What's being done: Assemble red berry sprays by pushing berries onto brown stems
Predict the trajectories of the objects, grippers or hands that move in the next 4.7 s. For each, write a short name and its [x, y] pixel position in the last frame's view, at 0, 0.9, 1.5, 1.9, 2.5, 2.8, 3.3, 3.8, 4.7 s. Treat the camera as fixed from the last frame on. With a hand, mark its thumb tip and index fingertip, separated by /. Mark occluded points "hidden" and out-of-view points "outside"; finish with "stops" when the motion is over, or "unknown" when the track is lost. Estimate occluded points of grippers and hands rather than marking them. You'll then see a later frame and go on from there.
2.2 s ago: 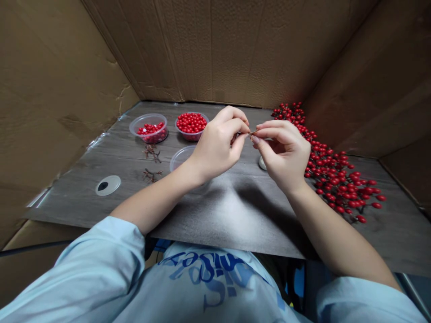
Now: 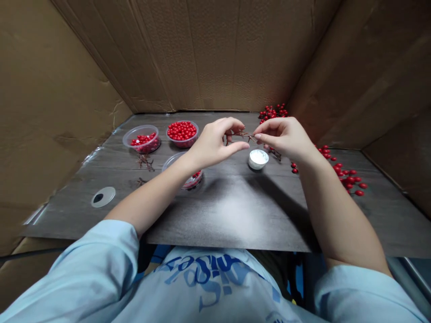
brown branched stem: [248, 136] [259, 150] [259, 153] [259, 154] [258, 156] [258, 155] [260, 153] [260, 152] [257, 156]
left hand: [247, 145]/[243, 130] [258, 147]/[259, 149] [258, 151]/[257, 152] [257, 152]/[256, 152] [256, 154]/[255, 155] [256, 155]/[255, 156] [259, 151]/[258, 151] [257, 149]/[258, 150] [255, 154]/[253, 156]
right hand: [253, 139]/[253, 138] [268, 153]/[264, 156] [265, 153]/[263, 156] [264, 153]/[262, 154] [261, 156]/[258, 155] [260, 157]/[259, 155] [266, 151]/[262, 153] [268, 152]/[266, 155] [258, 157]/[258, 156]

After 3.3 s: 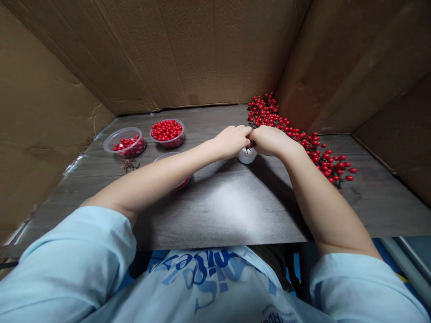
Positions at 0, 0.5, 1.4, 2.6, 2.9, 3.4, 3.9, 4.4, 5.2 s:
brown branched stem: [249, 145] [248, 145] [246, 149] [227, 148] [211, 152] [123, 121] [141, 137] stops
left hand: [247, 144]/[247, 144] [245, 142]/[247, 143] [244, 147]/[242, 150] [223, 150]/[224, 152] [208, 155]/[209, 157] [131, 119]/[128, 127] [144, 136]/[140, 140] stops
right hand: [254, 143]/[251, 146] [257, 144]/[255, 147] [248, 150]/[248, 149] [231, 148]/[230, 146] [213, 143]/[213, 141] [179, 162]/[175, 163] [172, 169]/[172, 173] [173, 179]/[167, 179] [172, 180]/[169, 184]

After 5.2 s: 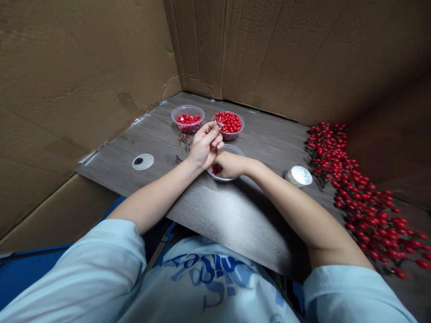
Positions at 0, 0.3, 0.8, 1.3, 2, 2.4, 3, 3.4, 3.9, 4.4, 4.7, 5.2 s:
brown branched stem: [219, 127] [219, 126] [220, 126] [226, 132] [246, 151] [245, 154] [245, 156] [245, 155] [245, 155] [239, 146] [241, 148] [242, 149]
red berry: hidden hidden hidden [238, 154] [254, 148] [254, 151] [253, 153] [252, 152] [250, 152] [244, 139] [245, 141] [246, 143]
red berry: hidden hidden hidden [242, 152] [260, 142] [259, 145] [257, 148] [256, 148] [255, 148] [249, 152] stops
red berry: hidden hidden hidden hidden [264, 144] [263, 146] [262, 149] [261, 149] [259, 150] [253, 154] stops
left hand: [220, 126]/[217, 127] [218, 127]/[216, 127] [220, 126]/[217, 127] [231, 128]/[224, 132] [250, 153]/[243, 156] [249, 156]/[241, 159] [248, 156]/[242, 160] [248, 156]/[242, 159] [248, 155]/[242, 158] [244, 146]/[235, 147] [244, 149]/[237, 149] [245, 150]/[238, 152]
right hand: [219, 173]/[215, 175] [220, 175]/[216, 176] [219, 177]/[214, 177] [237, 160]/[239, 154] [255, 147]/[260, 140] [256, 151]/[258, 144] [254, 154]/[256, 148] [252, 153]/[257, 147] [251, 154]/[254, 147] [246, 156]/[247, 153] stops

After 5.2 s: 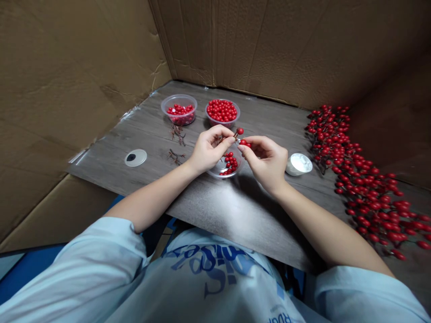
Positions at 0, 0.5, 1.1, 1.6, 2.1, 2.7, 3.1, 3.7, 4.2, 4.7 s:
brown branched stem: [236, 137] [236, 138] [232, 135] [233, 137] [235, 139] [235, 140] [235, 141] [247, 142] [282, 148] [308, 159]
red berry: [240, 131] [240, 132] [236, 129] [237, 132] [240, 136] [240, 136] [241, 138] [249, 149] [291, 157] [311, 168]
red berry: [243, 143] [242, 142] [234, 135] [233, 135] [236, 136] [236, 138] [237, 139] [271, 150] [302, 160] [320, 166]
red berry: [248, 144] [247, 143] [242, 141] [241, 144] [241, 145] [239, 146] [239, 145] [251, 138] [303, 153] hidden
left hand: [239, 139]/[233, 141] [237, 138]/[232, 142] [230, 136]/[230, 136] [229, 138]/[231, 137] [230, 141]/[233, 139] [231, 141]/[233, 142] [231, 141]/[233, 143] [241, 143]/[245, 143] [266, 150]/[275, 144] [296, 149]/[296, 151]
right hand: [240, 146]/[241, 144] [240, 145]/[239, 141] [240, 146]/[241, 139] [239, 148]/[238, 144] [240, 148]/[238, 143] [239, 149]/[237, 144] [238, 148]/[237, 145] [256, 141]/[253, 140] [303, 154]/[305, 155] [322, 164]/[323, 166]

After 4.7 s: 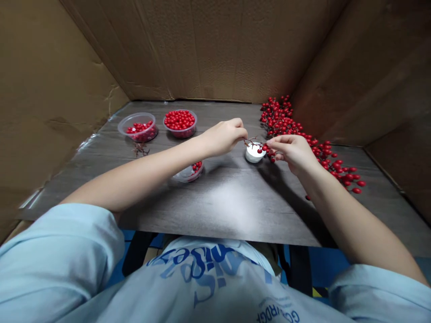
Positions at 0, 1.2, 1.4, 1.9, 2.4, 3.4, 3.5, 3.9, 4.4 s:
brown branched stem: [255, 144] [259, 149] [259, 149] [259, 147] [257, 150] [231, 137] [225, 137] [179, 126] [162, 133]
red berry: [259, 151] [264, 158] [264, 157] [265, 157] [265, 158] [234, 144] [228, 144] [180, 112] [146, 114]
red berry: [265, 147] [265, 152] [265, 152] [268, 152] [266, 153] [237, 140] [229, 139] [179, 122] [148, 125]
red berry: hidden [268, 144] [268, 144] [269, 144] [269, 144] [241, 137] [235, 136] [196, 130] [141, 121]
left hand: [242, 137]/[245, 139] [252, 143]/[250, 147] [252, 143]/[250, 148] [254, 140]/[253, 145] [249, 145]/[249, 148] [230, 138]/[225, 138] [222, 137]/[220, 137] [182, 127]/[181, 130] [161, 128]/[162, 130]
right hand: [265, 145]/[267, 146] [267, 151]/[268, 152] [267, 150]/[268, 152] [269, 149]/[270, 151] [267, 149]/[268, 152] [240, 132]/[243, 138] [231, 131]/[235, 137] [206, 124]/[210, 128] [187, 161]/[187, 162]

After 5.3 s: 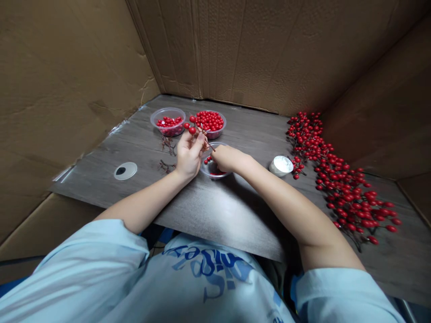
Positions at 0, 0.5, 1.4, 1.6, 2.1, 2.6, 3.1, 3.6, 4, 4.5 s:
brown branched stem: [203, 137] [202, 136] [200, 134] [205, 137] [208, 141] [219, 148] [217, 150] [221, 153] stops
red berry: [193, 119] [189, 118] [188, 116] [193, 118] [207, 124] [220, 129] [224, 139] [227, 143] [229, 144] [230, 147]
red berry: [192, 130] [189, 129] [186, 124] [193, 126] [205, 132] [216, 138] [218, 149] [221, 153] stops
red berry: [187, 126] [184, 125] hidden hidden hidden hidden [212, 138] [216, 141] [218, 141] [219, 143]
left hand: [205, 134]/[201, 133] [203, 133]/[199, 133] [203, 131]/[196, 133] [206, 135]/[203, 134] [210, 136]/[208, 135] [222, 147]/[220, 144] [224, 151]/[222, 152] [226, 153]/[224, 155] stops
right hand: [218, 163]/[215, 162] [216, 164]/[216, 163] [210, 160]/[206, 160] [207, 159]/[204, 158] [223, 150]/[223, 150] [236, 153]/[236, 152] [235, 156]/[234, 155] [234, 158]/[233, 156] stops

